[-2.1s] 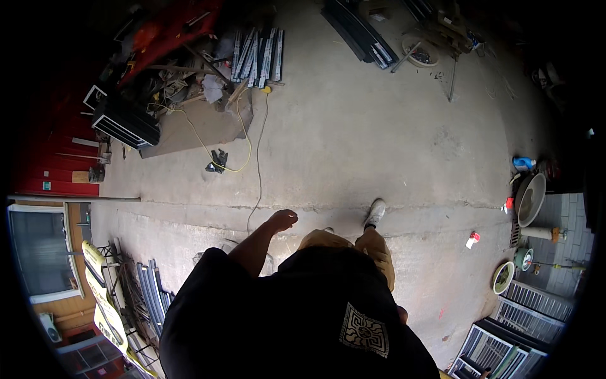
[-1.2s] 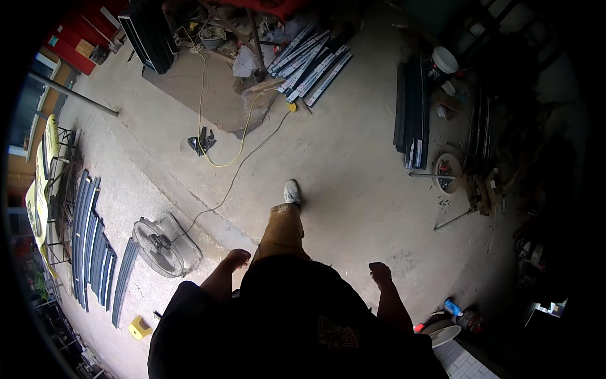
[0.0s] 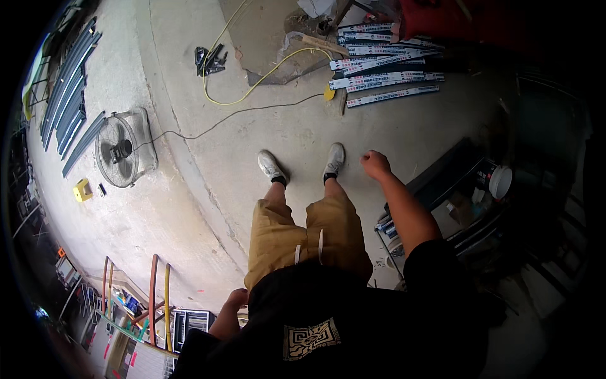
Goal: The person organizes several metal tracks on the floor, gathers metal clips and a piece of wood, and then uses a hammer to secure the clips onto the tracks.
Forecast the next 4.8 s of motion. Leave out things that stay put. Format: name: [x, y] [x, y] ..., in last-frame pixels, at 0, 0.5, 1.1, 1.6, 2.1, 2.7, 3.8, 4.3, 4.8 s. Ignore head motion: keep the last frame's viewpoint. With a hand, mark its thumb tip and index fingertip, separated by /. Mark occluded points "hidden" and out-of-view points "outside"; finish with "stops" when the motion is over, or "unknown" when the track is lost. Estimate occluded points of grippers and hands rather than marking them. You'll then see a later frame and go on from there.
wooden-handled hammer: [343, 102] [343, 102] [342, 105] [357, 176] [369, 186] [366, 154] [375, 145] [369, 151] [374, 159]
left hand: [252, 291]/[251, 290] [272, 205]/[274, 205] [264, 168]/[263, 167] [271, 282]/[273, 285] [250, 254]/[253, 252] [250, 254]/[252, 251] [209, 216]/[214, 214] [168, 156]/[174, 153] [173, 114]/[177, 116]
right hand: [360, 156]/[365, 157] [342, 131]/[353, 130] [342, 116]/[349, 123] [360, 184]/[363, 191] [368, 181]/[374, 190] [364, 153]/[373, 161] [381, 144]/[385, 160] [366, 146]/[367, 158] [368, 159]/[366, 154]

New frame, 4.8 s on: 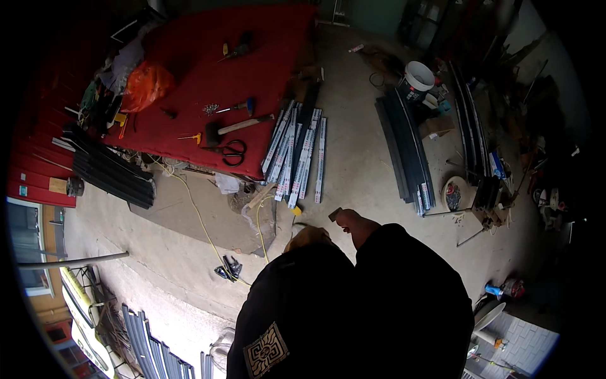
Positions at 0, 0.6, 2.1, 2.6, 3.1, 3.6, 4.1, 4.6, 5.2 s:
wooden-handled hammer: [337, 217] [342, 225] [225, 202] [162, 197] [155, 223] [177, 220] [162, 219] [169, 217] [182, 252]
flat wooden plank: hidden hidden hidden hidden [158, 170] [158, 170] [167, 164] [159, 177] [148, 183]
left hand: [244, 310]/[247, 309] [221, 287]/[225, 287] [192, 304]/[197, 304] [165, 271]/[172, 271] [151, 226]/[160, 218] [177, 218]/[177, 215] [160, 218]/[161, 215] [169, 216]/[169, 212] [181, 249]/[183, 243]
right hand: [340, 217]/[339, 215] [343, 225]/[343, 227] [231, 195]/[237, 198] [162, 197]/[169, 199] [154, 220]/[160, 217] [170, 177]/[173, 171] [172, 166]/[172, 157] [176, 175]/[177, 175] [154, 169]/[157, 169]

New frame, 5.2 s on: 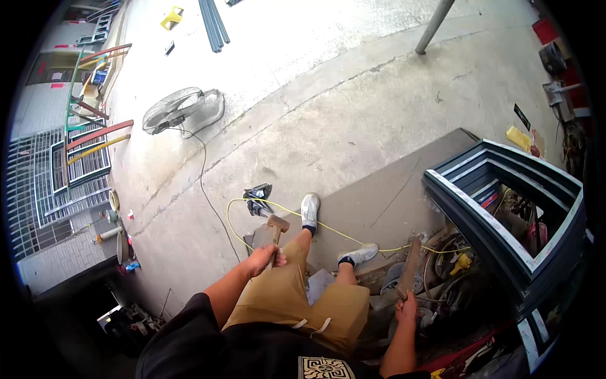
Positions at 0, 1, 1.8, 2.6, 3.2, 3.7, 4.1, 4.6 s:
wooden-handled hammer: [276, 235] [208, 211] [170, 138] [144, 78] [121, 54] [130, 32] [139, 9] [136, 3]
flat wooden plank: [410, 266] [361, 115] [268, 16] outside outside outside outside outside
left hand: [275, 245]/[280, 251] [211, 213]/[215, 220] [172, 140]/[176, 144] [145, 77]/[144, 80] [124, 52]/[126, 53] [132, 31]/[132, 31] [140, 9]/[140, 9] [133, 5]/[133, 7]
right hand: [409, 288]/[404, 289] [387, 115]/[390, 124] [290, 9]/[290, 10] outside outside outside outside outside

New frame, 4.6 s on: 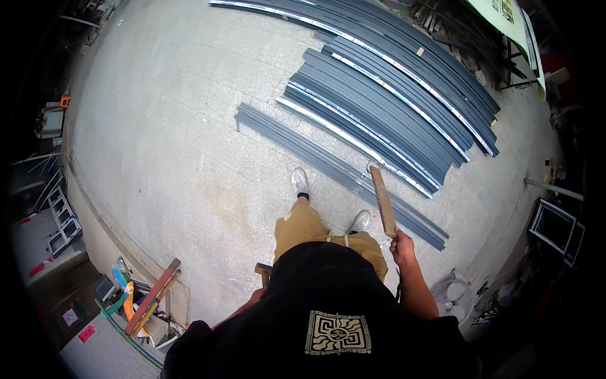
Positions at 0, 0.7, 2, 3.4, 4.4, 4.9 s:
wooden-handled hammer: [264, 277] [273, 262] [330, 189] [301, 204] [297, 203] [293, 203]
flat wooden plank: [383, 202] [402, 232] [343, 192] [311, 211] [306, 210] [302, 209]
left hand: [272, 287]/[269, 288] [258, 272]/[259, 277] [324, 195]/[329, 204] [298, 208]/[298, 216] [292, 209]/[293, 216] [291, 208]/[290, 215]
right hand: [398, 227]/[395, 231] [405, 255]/[401, 258] [355, 217]/[349, 219] [354, 343]/[355, 342] [359, 314]/[357, 312] [337, 335]/[334, 333]

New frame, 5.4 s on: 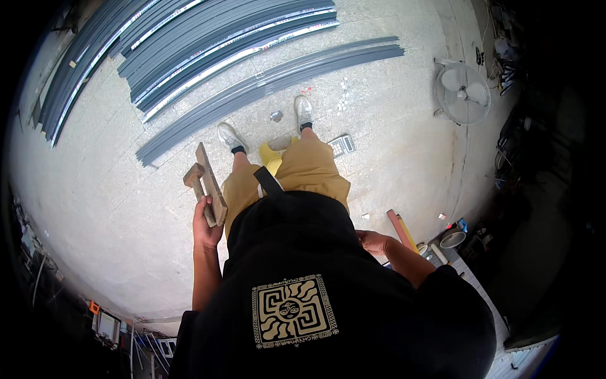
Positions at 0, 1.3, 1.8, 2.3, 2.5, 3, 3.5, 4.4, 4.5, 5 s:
wooden-handled hammer: [199, 189] [215, 172] [232, 147] [262, 107] [249, 96] [213, 117] [210, 130] [221, 119] [222, 117] [240, 106]
flat wooden plank: [211, 184] [225, 162] [237, 128] [269, 90] [277, 83] [274, 79] [265, 115] [268, 126] [270, 125] [272, 124]
left hand: [203, 194]/[209, 198] [219, 178]/[225, 182] [237, 157]/[239, 155] [263, 123]/[264, 116] [256, 107]/[259, 100] [219, 117]/[225, 115] [216, 132]/[220, 126] [232, 118]/[235, 115] [230, 120]/[234, 116] [247, 113]/[247, 111]
right hand: [348, 247]/[339, 237] [281, 239]/[276, 239] [267, 133]/[265, 140] [278, 83]/[276, 87] [289, 67]/[284, 70] [280, 82]/[279, 81] [274, 119]/[276, 116] [280, 129]/[281, 129] [279, 127]/[280, 126] [254, 99]/[240, 104]

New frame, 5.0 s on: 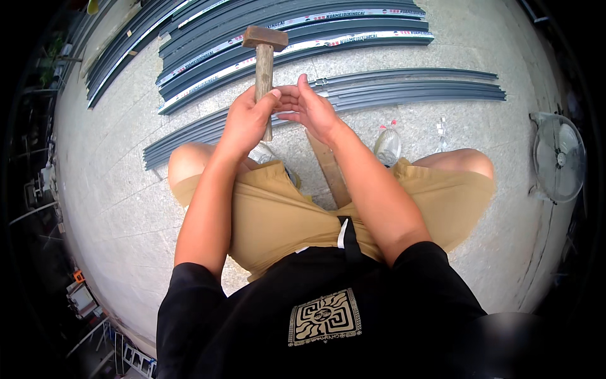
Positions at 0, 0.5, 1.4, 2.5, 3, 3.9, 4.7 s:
wooden-handled hammer: [264, 74] [348, 44] [386, 78] [359, 121] [353, 103] [345, 95] [351, 89]
left hand: [274, 90]/[277, 94] [294, 106]/[299, 114] [281, 83]/[269, 81] [313, 92]/[312, 82] [325, 92]/[323, 83] stops
right hand: [297, 76]/[273, 90] [332, 42]/[321, 47] [374, 74]/[372, 84] [352, 125]/[356, 131] [351, 110]/[356, 113] [342, 103]/[348, 102] [346, 96]/[352, 100]

